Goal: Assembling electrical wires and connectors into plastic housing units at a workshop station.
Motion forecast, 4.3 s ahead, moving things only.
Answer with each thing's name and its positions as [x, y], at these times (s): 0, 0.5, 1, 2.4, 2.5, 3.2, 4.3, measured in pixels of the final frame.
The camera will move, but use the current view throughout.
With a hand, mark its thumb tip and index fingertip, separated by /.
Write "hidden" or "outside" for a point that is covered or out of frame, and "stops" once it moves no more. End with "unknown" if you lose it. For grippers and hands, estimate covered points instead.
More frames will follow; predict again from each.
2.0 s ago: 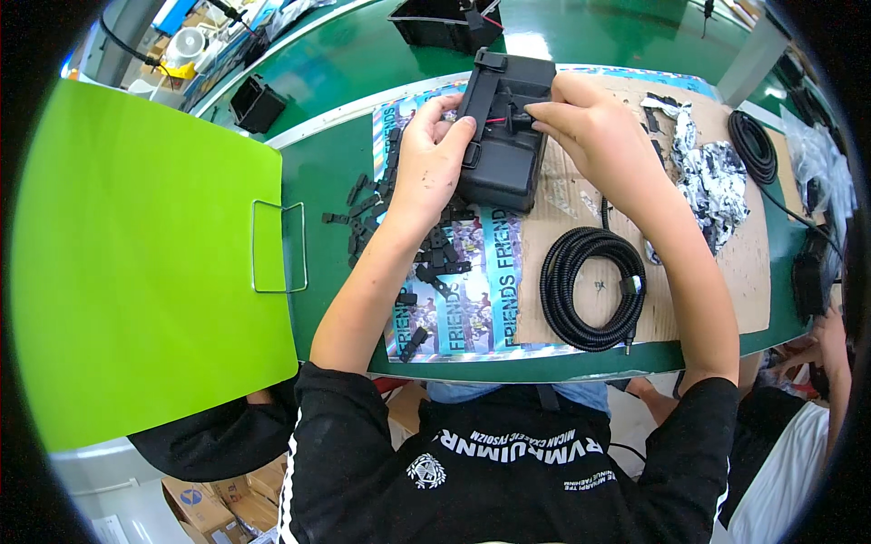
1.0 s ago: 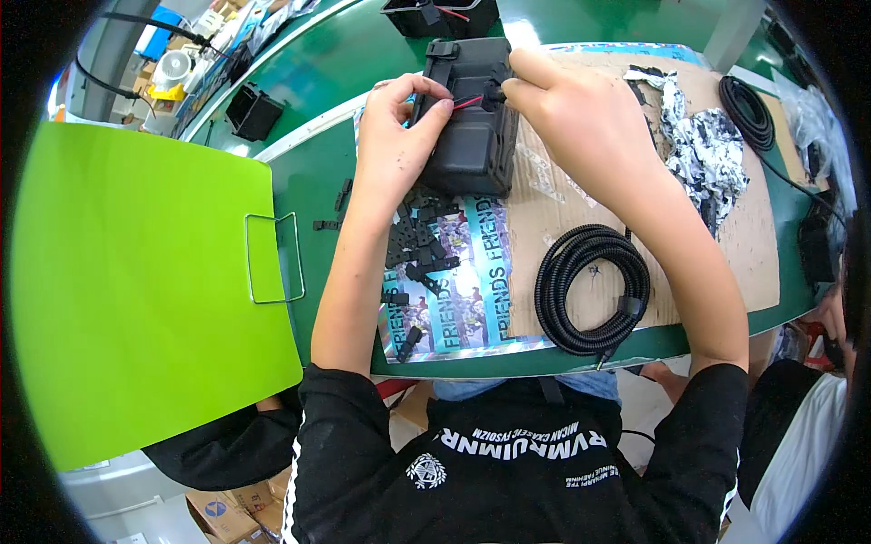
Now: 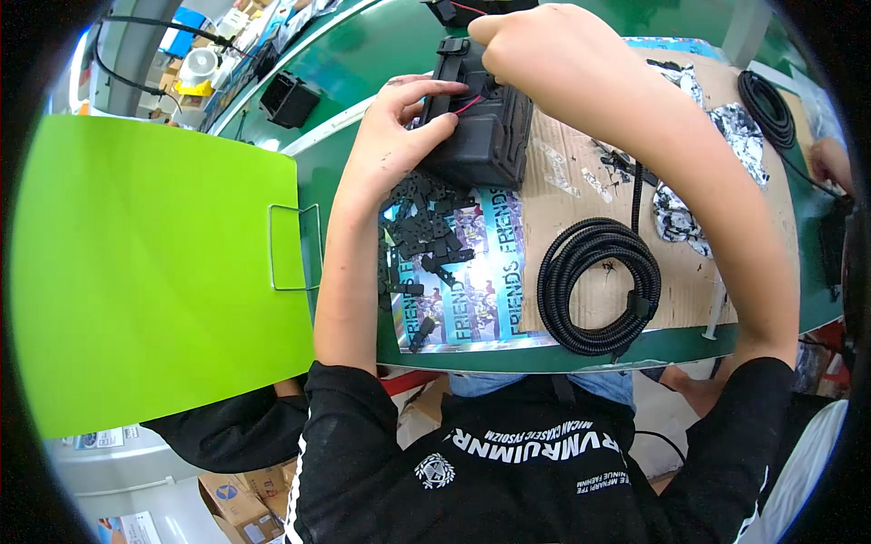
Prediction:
black plastic housing: [476, 116] [485, 117] [479, 119] [466, 123] [466, 122] [464, 115] [453, 116]
coiled black cable: [599, 287] [603, 279] [601, 275] [595, 283] [596, 282] [578, 289] [539, 282]
left hand: [453, 121]/[463, 91] [456, 120]/[462, 90] [449, 110]/[444, 85] [423, 95]/[434, 69] [421, 95]/[430, 67] [435, 94]/[437, 83] [456, 94]/[465, 83]
right hand: [522, 68]/[523, 62] [508, 73]/[506, 66] [524, 82]/[525, 77] [480, 76]/[493, 75] [481, 76]/[495, 75] [501, 117]/[497, 111] [515, 117]/[516, 113]

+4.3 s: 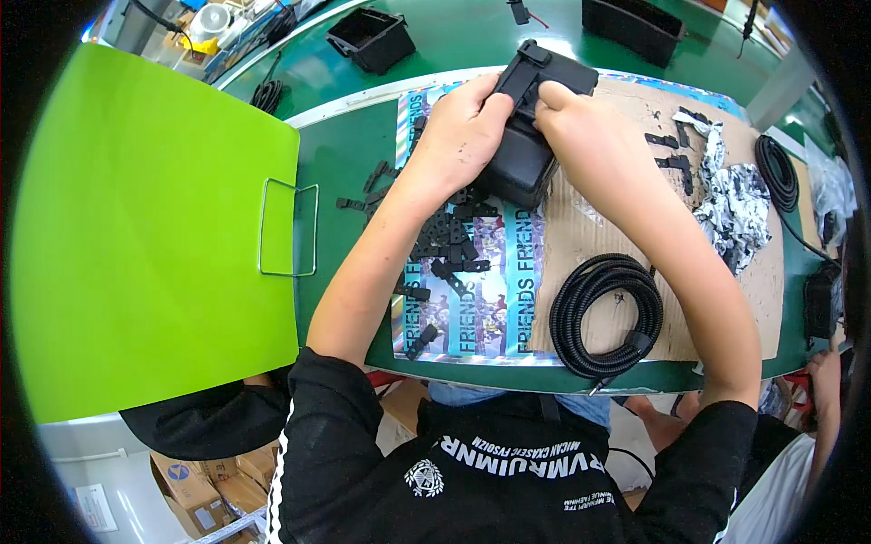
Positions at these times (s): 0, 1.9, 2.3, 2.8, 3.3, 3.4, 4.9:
black plastic housing: [531, 125] [779, 331] [816, 330] stops
black plastic housing: [631, 29] [631, 29] [674, 22] [358, 73] [318, 155] stops
coiled black cable: [606, 316] [802, 219] [811, 212] stops
left hand: [508, 99]/[513, 90] [795, 303]/[781, 307] [667, 322]/[691, 242] [482, 145]/[406, 49] [352, 186]/[341, 155] [330, 188]/[326, 175] [422, 59]/[451, 70]
right hand: [559, 136]/[561, 133] [774, 150]/[754, 125] [704, 71]/[697, 36] [480, 46]/[485, 41] [335, 118]/[313, 114] outside unknown

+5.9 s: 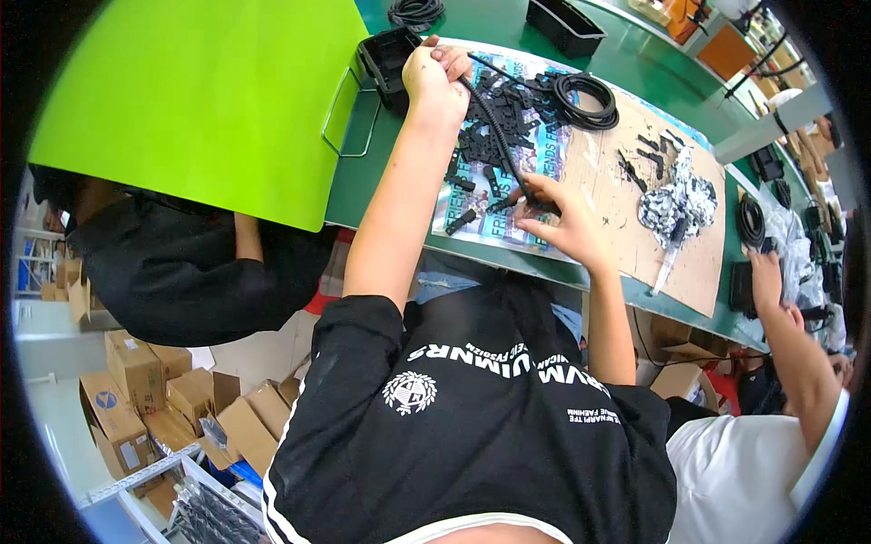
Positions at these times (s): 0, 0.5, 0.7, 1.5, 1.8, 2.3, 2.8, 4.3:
black plastic housing: [565, 26] [565, 26] [565, 26] [565, 26] [565, 26] [565, 26] [616, 46] [648, 112]
coiled black cable: [585, 101] [595, 70] [591, 57] [570, 58] [579, 57] [593, 61] [602, 62] [611, 76]
left hand: [441, 41]/[437, 34] [484, 164]/[484, 111] [510, 181]/[522, 152] [537, 163]/[545, 142] [530, 138]/[540, 151] [538, 155]/[540, 130] [512, 148]/[507, 124] [535, 159]/[538, 136]
right hand: [524, 221]/[523, 172] [546, 181]/[542, 180] [561, 173]/[526, 163] [569, 139]/[557, 129] [560, 162]/[563, 146] [554, 146]/[552, 136] [619, 68]/[620, 55] [654, 321]/[666, 261]

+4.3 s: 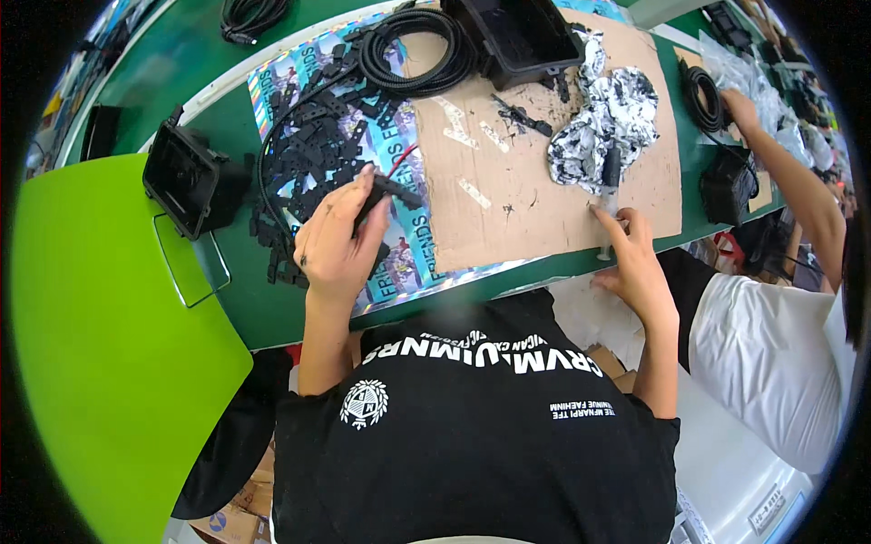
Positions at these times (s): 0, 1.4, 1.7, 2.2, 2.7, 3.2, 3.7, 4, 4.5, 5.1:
black plastic housing: [195, 180] [195, 180] [195, 180] [195, 180] [195, 180] [195, 180] [195, 180] [195, 180] [195, 180] [318, 170]
coiled black cable: [415, 52] [404, 66] [406, 68] [406, 70] [405, 72] [403, 73] [409, 65] [399, 63] [403, 60] [393, 63]
black glue syringe: [608, 197] [514, 257] [510, 257] [508, 264] [507, 270] [514, 287] [556, 201] [526, 171] stops
left hand: [382, 201]/[366, 180] [432, 212]/[429, 197] [430, 218]/[431, 197] [434, 222]/[432, 199] [430, 223]/[424, 207] [423, 256]/[417, 229] [417, 240]/[411, 209] [457, 240]/[442, 214] [282, 152]/[202, 139] [264, 182]/[268, 141]
right hand: [607, 281]/[605, 213] [616, 319]/[550, 304] [599, 310]/[541, 297] [599, 312]/[543, 303] [603, 318]/[545, 309] [627, 322]/[560, 325] [576, 260]/[564, 228] [499, 256]/[497, 206] [656, 161]/[621, 141] [498, 137]/[507, 118]

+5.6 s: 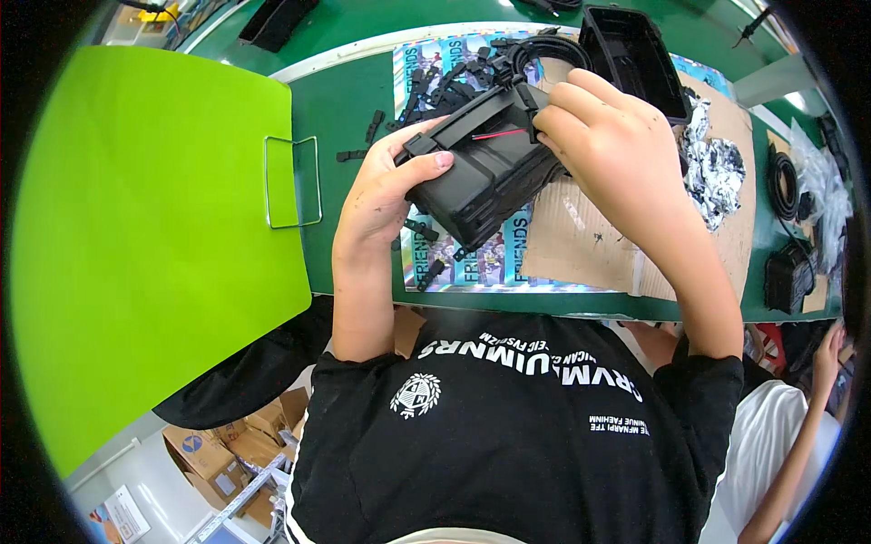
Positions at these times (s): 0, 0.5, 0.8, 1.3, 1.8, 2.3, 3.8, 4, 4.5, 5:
black plastic housing: [483, 163] [488, 163] [509, 172] [500, 177] [498, 175] [344, 187] [756, 264] [759, 270] [757, 251] [757, 251]
coiled black cable: [548, 68] [548, 69] [548, 76] [543, 77] [533, 74] [520, 61] [771, 153] stops
left hand: [451, 158]/[456, 123] [468, 162]/[467, 125] [477, 166]/[464, 118] [464, 174]/[469, 146] [476, 186]/[462, 153] [312, 242]/[274, 209] [750, 236]/[740, 224] [753, 255]/[746, 213] [614, 283]/[635, 257] [483, 65]/[542, 74]
right hand: [565, 145]/[567, 138] [548, 144]/[550, 130] [545, 174]/[547, 161] [514, 186]/[518, 172] [549, 110]/[547, 100] [539, 27]/[521, 8] [755, 167]/[753, 147] [760, 166]/[759, 151] [663, 29]/[639, 0] [678, 36]/outside

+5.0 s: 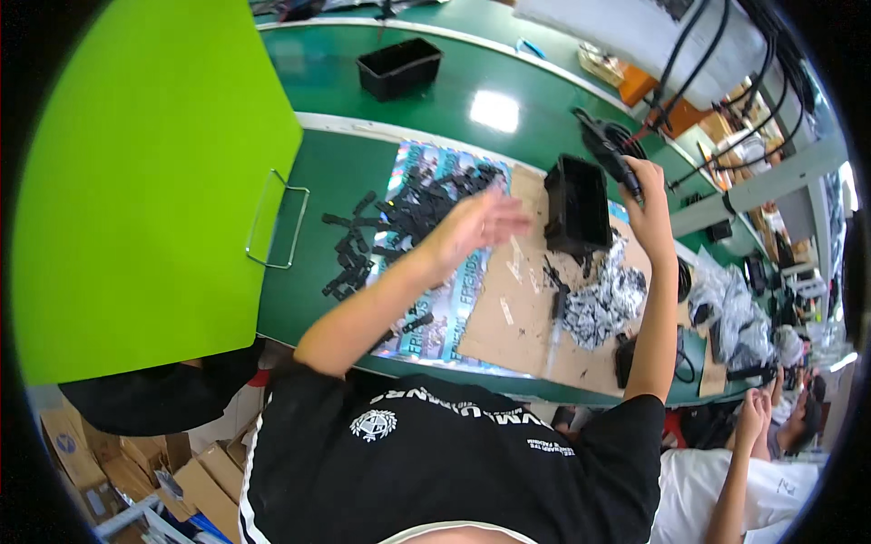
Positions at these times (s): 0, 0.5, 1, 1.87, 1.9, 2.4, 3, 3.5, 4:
coiled black cable: [615, 147] [510, 278] [499, 285] stops
small black plastic clip: hidden hidden [484, 223] [497, 275] [498, 276] [507, 285] [509, 283] [505, 290] [495, 303]
left hand: [493, 189]/[521, 205] [334, 162]/[355, 152] [317, 208]/[333, 179] [472, 292]/[480, 293] [472, 293]/[480, 293] [473, 299]/[478, 294] [476, 297]/[481, 295] [476, 301]/[479, 295] [473, 315]/[478, 292]
right hand: [625, 192]/[625, 162] [536, 323]/[522, 302] [491, 231]/[486, 218] [498, 290]/[507, 272] [499, 291]/[508, 273] [503, 295]/[509, 272] [502, 284]/[503, 270] [504, 290]/[504, 279] [522, 293]/[526, 287]

